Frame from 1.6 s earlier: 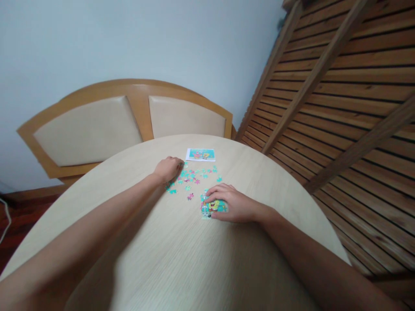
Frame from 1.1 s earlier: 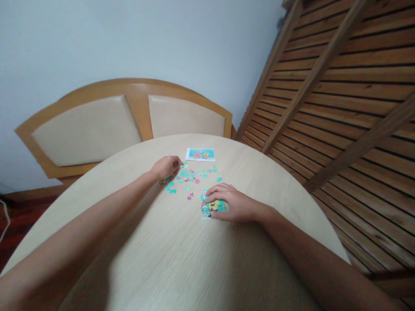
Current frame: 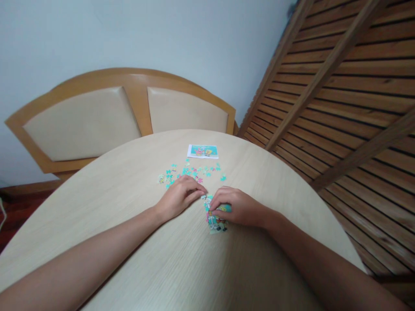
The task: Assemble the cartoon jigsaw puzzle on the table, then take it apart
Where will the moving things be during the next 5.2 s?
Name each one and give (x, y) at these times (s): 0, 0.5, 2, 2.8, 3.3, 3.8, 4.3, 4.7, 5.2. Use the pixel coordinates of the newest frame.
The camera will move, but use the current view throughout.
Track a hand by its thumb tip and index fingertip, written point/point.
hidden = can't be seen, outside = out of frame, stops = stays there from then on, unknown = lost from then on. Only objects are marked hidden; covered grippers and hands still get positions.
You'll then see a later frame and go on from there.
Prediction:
assembled cartoon puzzle section: (218, 217) (216, 220) (218, 213) (219, 211) stops
pink puzzle piece: hidden hidden hidden hidden hidden (187, 193) (191, 199) (194, 204) (202, 208)
left hand: (205, 193)/(206, 196) (208, 198)/(210, 201) (195, 190)/(197, 182) (198, 193)/(206, 188) (193, 189)/(199, 180) (189, 195)/(190, 193) (191, 202)/(196, 204) (195, 208)/(196, 208) (204, 214)/(204, 207)
right hand: (212, 214)/(211, 214) (209, 219)/(209, 218) (212, 211)/(210, 200) (215, 204)/(211, 191) unknown

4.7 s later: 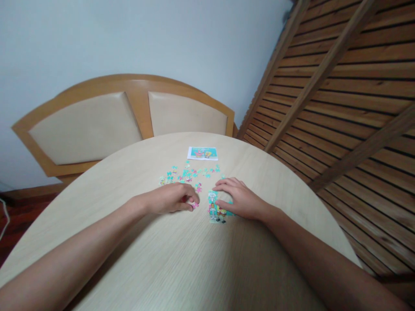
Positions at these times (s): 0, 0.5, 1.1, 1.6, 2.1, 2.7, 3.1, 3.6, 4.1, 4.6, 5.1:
pink puzzle piece: (195, 205) (203, 209) (207, 210) stops
left hand: (195, 209)/(197, 209) (204, 214)/(204, 207) (209, 216)/(206, 211) (210, 217)/(209, 217) (205, 216)/(208, 216) (207, 217)/(209, 217) (206, 221)/(206, 219) (203, 211)/(207, 211) (193, 187)/(196, 183) (199, 196)/(201, 196) (199, 197)/(203, 194)

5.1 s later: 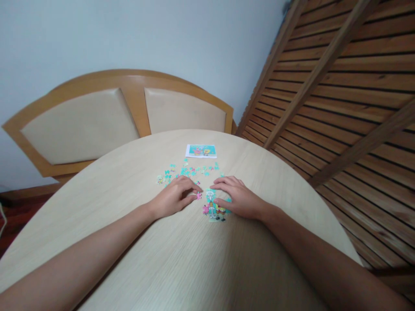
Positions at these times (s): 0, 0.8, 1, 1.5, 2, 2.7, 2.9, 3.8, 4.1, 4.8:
pink puzzle piece: (198, 195) (202, 204) stops
turquoise and pink puzzle piece: hidden hidden hidden hidden hidden hidden hidden (188, 183) (189, 183) (204, 189)
left hand: (198, 196)/(202, 193) (205, 205)/(208, 205) (206, 205)/(206, 204) (202, 203)/(207, 206) (203, 206)/(207, 207) (188, 185)/(190, 178) (191, 186)/(192, 180) (187, 186)/(189, 182) (188, 184)/(190, 181) (201, 191)/(202, 189)

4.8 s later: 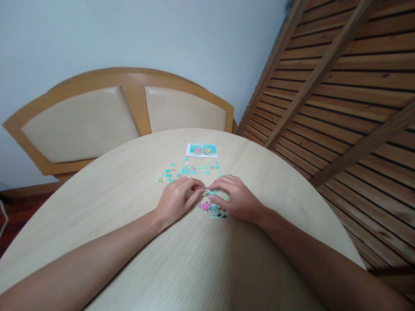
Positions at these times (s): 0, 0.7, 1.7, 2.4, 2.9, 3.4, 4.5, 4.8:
turquoise and pink puzzle piece: (205, 188) (207, 179) (206, 185) (203, 183) (204, 185) (203, 185) (206, 186) (207, 186)
turquoise and pink puzzle piece: (197, 182) (197, 182) (200, 191) (204, 197) stops
left hand: (202, 190)/(203, 188) (193, 185)/(195, 186) (200, 192)/(201, 192) (204, 198)/(206, 196) (204, 199)/(207, 199) (203, 201)/(206, 198) (197, 189)/(198, 189) (194, 188)/(197, 186)
right hand: (209, 197)/(209, 191) (206, 183)/(202, 179) (208, 182)/(203, 183) (206, 183)/(202, 184) (206, 182)/(202, 185) (206, 183)/(202, 184) (205, 186)/(206, 186) (206, 185)/(207, 185)

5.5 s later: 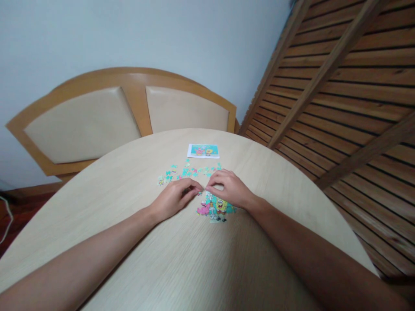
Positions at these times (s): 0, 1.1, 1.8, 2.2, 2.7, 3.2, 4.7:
left hand: (198, 191)/(201, 191) (203, 193)/(205, 196) (202, 193)/(202, 195) (203, 194)/(204, 196) (203, 197)/(205, 196) (205, 205)/(206, 205) (203, 205)/(209, 205)
right hand: (207, 188)/(208, 189) (207, 189)/(206, 190) (207, 192)/(204, 189) (207, 192)/(204, 190) (206, 192)/(205, 189) (219, 174)/(213, 173) (217, 180)/(216, 178)

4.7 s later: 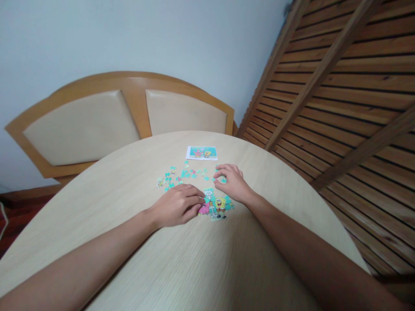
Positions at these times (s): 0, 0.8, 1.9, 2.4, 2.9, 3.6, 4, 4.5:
turquoise puzzle piece: (215, 180) (204, 185) (201, 192) (201, 193) (200, 194) stops
left hand: (201, 206)/(208, 206) (195, 190)/(197, 185) (195, 192)/(197, 193) (197, 193)/(198, 195) (197, 194)/(197, 197) (199, 198)/(200, 199) (186, 182)/(188, 176) (194, 189)/(196, 181)
right hand: (216, 182)/(214, 179) (205, 182)/(205, 182) (204, 193)/(203, 192) stops

